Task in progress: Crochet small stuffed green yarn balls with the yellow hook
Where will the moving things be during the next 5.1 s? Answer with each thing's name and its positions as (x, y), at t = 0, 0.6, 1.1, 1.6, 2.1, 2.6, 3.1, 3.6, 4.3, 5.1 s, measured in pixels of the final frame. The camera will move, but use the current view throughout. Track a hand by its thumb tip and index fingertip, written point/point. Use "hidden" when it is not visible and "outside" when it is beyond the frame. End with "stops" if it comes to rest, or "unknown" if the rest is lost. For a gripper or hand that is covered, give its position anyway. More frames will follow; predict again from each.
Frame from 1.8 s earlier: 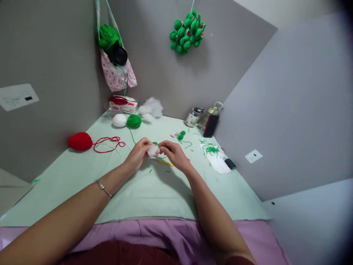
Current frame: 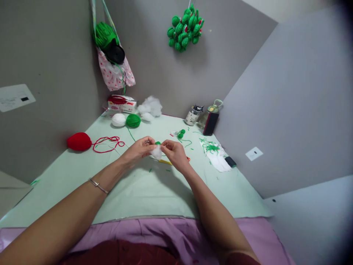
left hand: (160, 145)/(154, 145) (158, 142)/(154, 145) (157, 148)/(151, 145) (161, 147)/(154, 145) (153, 140)/(152, 139) (155, 143)/(150, 142) (160, 147)/(154, 148) (159, 150)/(153, 148) (161, 147)/(154, 145) (160, 146)/(154, 144)
right hand: (160, 146)/(162, 151) (160, 147)/(163, 151) (157, 151)/(159, 155) (161, 147)/(163, 151) (155, 150)/(155, 154) (161, 147)/(160, 143) (160, 148)/(163, 151) stops

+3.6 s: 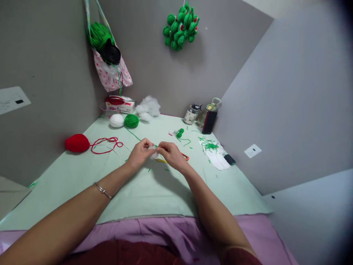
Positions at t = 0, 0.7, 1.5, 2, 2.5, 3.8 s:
left hand: (157, 150)/(151, 148) (159, 146)/(152, 145) (158, 146)/(152, 144) (155, 144)/(149, 144) (159, 145)/(151, 145) (156, 143)/(153, 141)

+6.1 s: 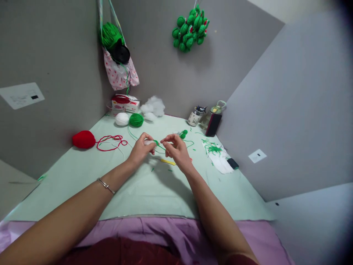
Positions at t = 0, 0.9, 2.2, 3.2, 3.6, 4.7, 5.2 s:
left hand: (158, 144)/(152, 140) (162, 145)/(157, 141) (162, 144)/(155, 141) (163, 145)/(158, 141) (162, 144)/(158, 141) (165, 146)/(158, 144) (160, 141)/(160, 140)
right hand: (163, 142)/(163, 143) (162, 147)/(162, 154) (162, 147)/(163, 151) (161, 147)/(162, 153) (160, 146)/(162, 151) (162, 145)/(165, 152) (159, 149)/(160, 152)

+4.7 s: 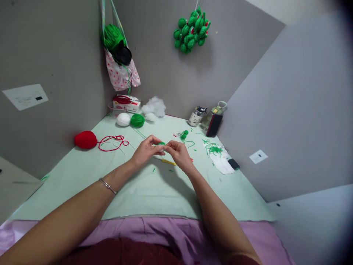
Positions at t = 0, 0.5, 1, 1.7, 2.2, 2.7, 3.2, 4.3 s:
small green crochet ball with white stuffing: (162, 146) (160, 146) (159, 148) (158, 147) (160, 145) (158, 150) (157, 147) (150, 136)
left hand: (166, 147)/(159, 145) (161, 142)/(161, 140) (163, 145)/(160, 145) (160, 142)/(160, 139) (163, 145)/(158, 143) (159, 142)/(160, 140) (159, 142)/(160, 140) (153, 137)/(153, 131)
right hand: (164, 145)/(166, 153) (161, 149)/(162, 153) (162, 150)/(163, 156) (159, 152)/(158, 155) (163, 145)/(164, 151) (159, 151)/(160, 155) (159, 150)/(158, 154) (163, 151)/(158, 151)

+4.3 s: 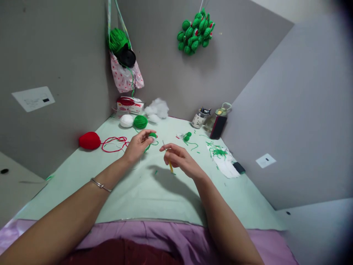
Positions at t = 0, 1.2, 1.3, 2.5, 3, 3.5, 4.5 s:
small green crochet ball with white stuffing: (153, 138) (160, 145) stops
yellow crochet hook: (170, 163) (174, 161) (174, 160) (170, 151) (171, 151) (172, 146) (173, 160)
left hand: (156, 139)/(156, 132) (165, 146)/(165, 142) (165, 145)/(165, 143) (163, 147)/(158, 145) (165, 146)/(162, 144) (166, 148)/(161, 143) (164, 145)/(164, 141)
right hand: (165, 153)/(161, 154) (165, 149)/(160, 156) (163, 149)/(161, 156) (159, 150)/(165, 149) (161, 149)/(165, 152) (169, 143)/(168, 150) (167, 151)/(162, 157)

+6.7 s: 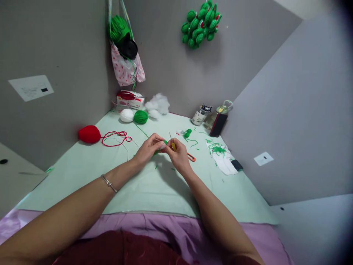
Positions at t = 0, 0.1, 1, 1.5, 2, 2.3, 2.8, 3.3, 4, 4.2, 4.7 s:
small green crochet ball with white stuffing: (165, 144) (166, 143) (160, 143) (162, 143) (162, 143) (162, 143) (160, 140) (153, 133) (162, 137) (163, 138) (165, 142)
yellow crochet hook: (173, 146) (176, 145) (176, 151) (176, 155) (176, 156) (176, 157) (176, 158) (174, 157) (172, 156) stops
left hand: (166, 142)/(163, 142) (166, 142)/(165, 141) (165, 144)/(161, 139) (165, 145)/(162, 140) (166, 145)/(163, 140) (166, 143)/(165, 140) (161, 142)/(163, 138) (155, 132)/(156, 131) (163, 137)/(160, 135) (164, 140)/(163, 136) (168, 143)/(164, 139)
right hand: (164, 145)/(169, 149) (165, 144)/(170, 148) (165, 147)/(160, 153) (168, 145)/(165, 151) (168, 146)/(165, 152) (164, 148)/(164, 153) (164, 145)/(160, 152) (162, 153)/(160, 159) (172, 138)/(174, 147) (176, 136)/(177, 141) (166, 141)/(170, 150)

